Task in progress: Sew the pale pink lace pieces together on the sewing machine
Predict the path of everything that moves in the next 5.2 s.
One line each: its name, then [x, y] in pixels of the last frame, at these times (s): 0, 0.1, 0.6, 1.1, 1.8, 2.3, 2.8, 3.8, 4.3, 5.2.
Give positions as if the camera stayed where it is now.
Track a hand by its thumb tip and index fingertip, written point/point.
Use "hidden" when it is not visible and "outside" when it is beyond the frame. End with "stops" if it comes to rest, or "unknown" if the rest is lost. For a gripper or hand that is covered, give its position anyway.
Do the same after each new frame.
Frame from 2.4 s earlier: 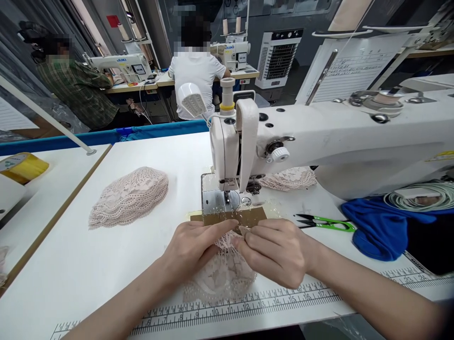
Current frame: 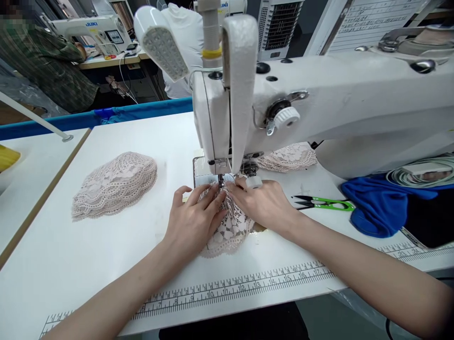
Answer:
pale pink lace piece: [228, 227] [229, 225] [218, 206] [226, 194] [224, 204] [222, 199] [222, 191] [223, 191] [219, 191] [214, 185]
left hand: [224, 206]/[226, 192] [223, 206]/[226, 192] [207, 230]/[219, 234] [219, 196]/[212, 206] [218, 225]/[228, 215] [218, 221]/[228, 209] [214, 208]/[225, 195] [215, 195]/[222, 202] [216, 214]/[228, 204] [220, 214]/[228, 201]
right hand: [243, 192]/[232, 188] [245, 193]/[233, 189] [244, 212]/[249, 221] [241, 188]/[231, 190] [241, 212]/[242, 224] [240, 210]/[236, 217] [240, 197]/[234, 204] [231, 194]/[231, 198] [237, 199]/[235, 206] [231, 198]/[229, 200]

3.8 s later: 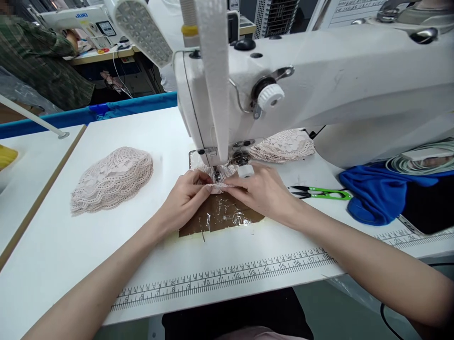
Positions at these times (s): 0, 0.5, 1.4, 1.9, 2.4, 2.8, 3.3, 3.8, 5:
pale pink lace piece: [219, 183] [215, 184] [210, 178] [207, 175] [204, 168] [201, 165] [204, 176] [213, 213] [232, 211]
left hand: [211, 188]/[218, 195] [212, 206]/[224, 196] [216, 206]/[223, 193] [214, 201]/[221, 188] [215, 195]/[217, 181] [215, 195]/[217, 179] [211, 199]/[210, 189] [201, 194]/[213, 188] [226, 213]/[226, 190]
right hand: [227, 186]/[227, 191] [233, 191]/[231, 198] [227, 190]/[225, 192] [226, 187]/[226, 186] [226, 184]/[227, 183] [226, 182]/[226, 180] [233, 182]/[226, 182] [230, 197]/[218, 198] [231, 185]/[228, 183]

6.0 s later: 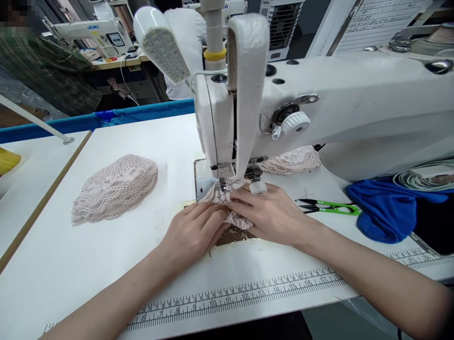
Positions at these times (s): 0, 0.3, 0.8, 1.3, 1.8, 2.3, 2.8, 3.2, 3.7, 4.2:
pale pink lace piece: [228, 203] [230, 208] [228, 204] [226, 201] [226, 201] [222, 195] [217, 187] [218, 186] [210, 177] [207, 172]
left hand: [227, 224]/[228, 213] [220, 220]/[229, 211] [217, 216]/[227, 207] [214, 211]/[224, 202] [223, 222]/[230, 209] [224, 221]/[228, 206] [225, 217]/[227, 200] [224, 218]/[226, 202] [224, 211]/[223, 192] [221, 206]/[216, 182]
right hand: [237, 214]/[234, 206] [246, 209]/[237, 217] [247, 205]/[235, 211] [243, 202]/[231, 206] [239, 204]/[229, 207] [241, 202]/[231, 204] [240, 200]/[231, 200] [243, 203]/[230, 204] [242, 197]/[229, 194] [243, 194]/[230, 194]

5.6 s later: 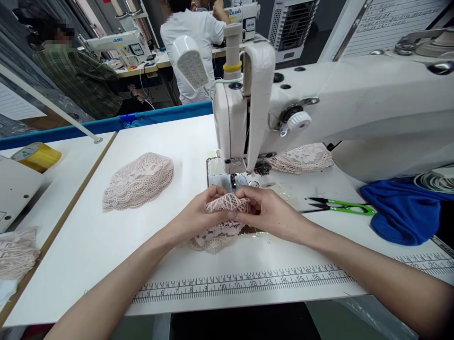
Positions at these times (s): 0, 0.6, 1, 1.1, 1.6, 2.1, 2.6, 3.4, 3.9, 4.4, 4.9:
pale pink lace piece: [223, 219] [220, 219] [220, 229] [221, 228] [220, 229] [220, 230] [221, 240] [225, 219] [228, 222] stops
left hand: [235, 210]/[230, 201] [221, 207]/[228, 202] [227, 210]/[221, 209] [224, 210]/[222, 211] [228, 231]/[224, 221] [225, 220]/[228, 217] [232, 217]/[236, 216] [236, 214]/[242, 200] [234, 204]/[241, 192] [234, 202]/[242, 191] [234, 201]/[241, 190]
right hand: [234, 214]/[238, 209] [238, 202]/[241, 201] [237, 204]/[238, 201] [238, 205]/[237, 203] [241, 209]/[236, 210] [245, 211]/[240, 219] [248, 220]/[245, 223] [241, 188]/[243, 193] [254, 199]/[243, 195] stops

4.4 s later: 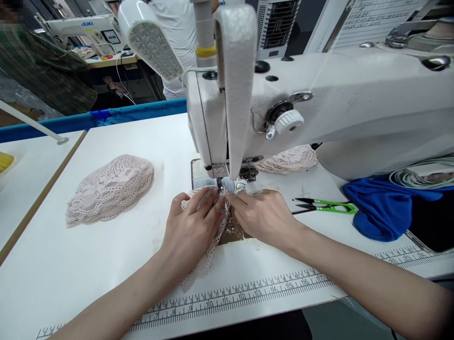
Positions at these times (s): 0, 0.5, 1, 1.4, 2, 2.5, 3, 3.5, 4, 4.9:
pale pink lace piece: [216, 230] [216, 230] [207, 203] [210, 201] [213, 201] [213, 200] [210, 203] [208, 199] [204, 191] [197, 187]
left hand: [220, 209]/[228, 196] [219, 207]/[227, 195] [220, 242]/[217, 231] [194, 210]/[205, 217] [219, 208]/[220, 195] [219, 204]/[205, 219] [215, 220]/[225, 208] [213, 216]/[226, 204] [211, 211]/[224, 200] [217, 216]/[228, 204]
right hand: [243, 203]/[232, 200] [241, 202]/[230, 196] [238, 206]/[227, 207] [226, 215]/[225, 203] [238, 193]/[224, 193] [236, 196]/[225, 197] [239, 209]/[233, 213] [239, 207]/[233, 211] [237, 201]/[229, 202] [234, 203]/[226, 201]

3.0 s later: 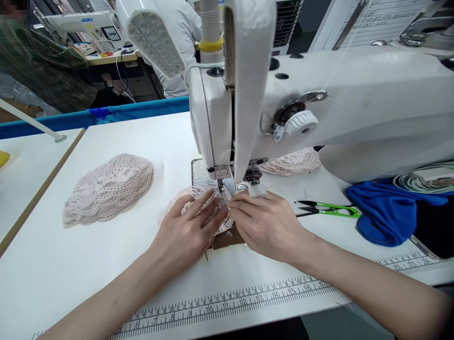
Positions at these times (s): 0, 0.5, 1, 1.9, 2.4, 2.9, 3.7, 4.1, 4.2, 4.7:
pale pink lace piece: [211, 204] [209, 201] [204, 192] [197, 188] [195, 183] [197, 179] [224, 230] [227, 219] [229, 215] [232, 206]
left hand: [216, 222]/[226, 210] [213, 218]/[227, 206] [212, 212]/[226, 201] [219, 218]/[229, 206] [219, 213]/[227, 201] [218, 208]/[223, 196] [208, 214]/[207, 213] [205, 210]/[226, 202] [204, 209]/[225, 200] [208, 215]/[230, 204]
right hand: [241, 211]/[235, 216] [241, 209]/[235, 213] [239, 203]/[230, 203] [235, 205]/[227, 203] [236, 202]/[229, 200] [235, 199]/[228, 195] [230, 212]/[225, 209] [239, 206]/[236, 202] [242, 204]/[235, 197] [236, 195]/[228, 189]

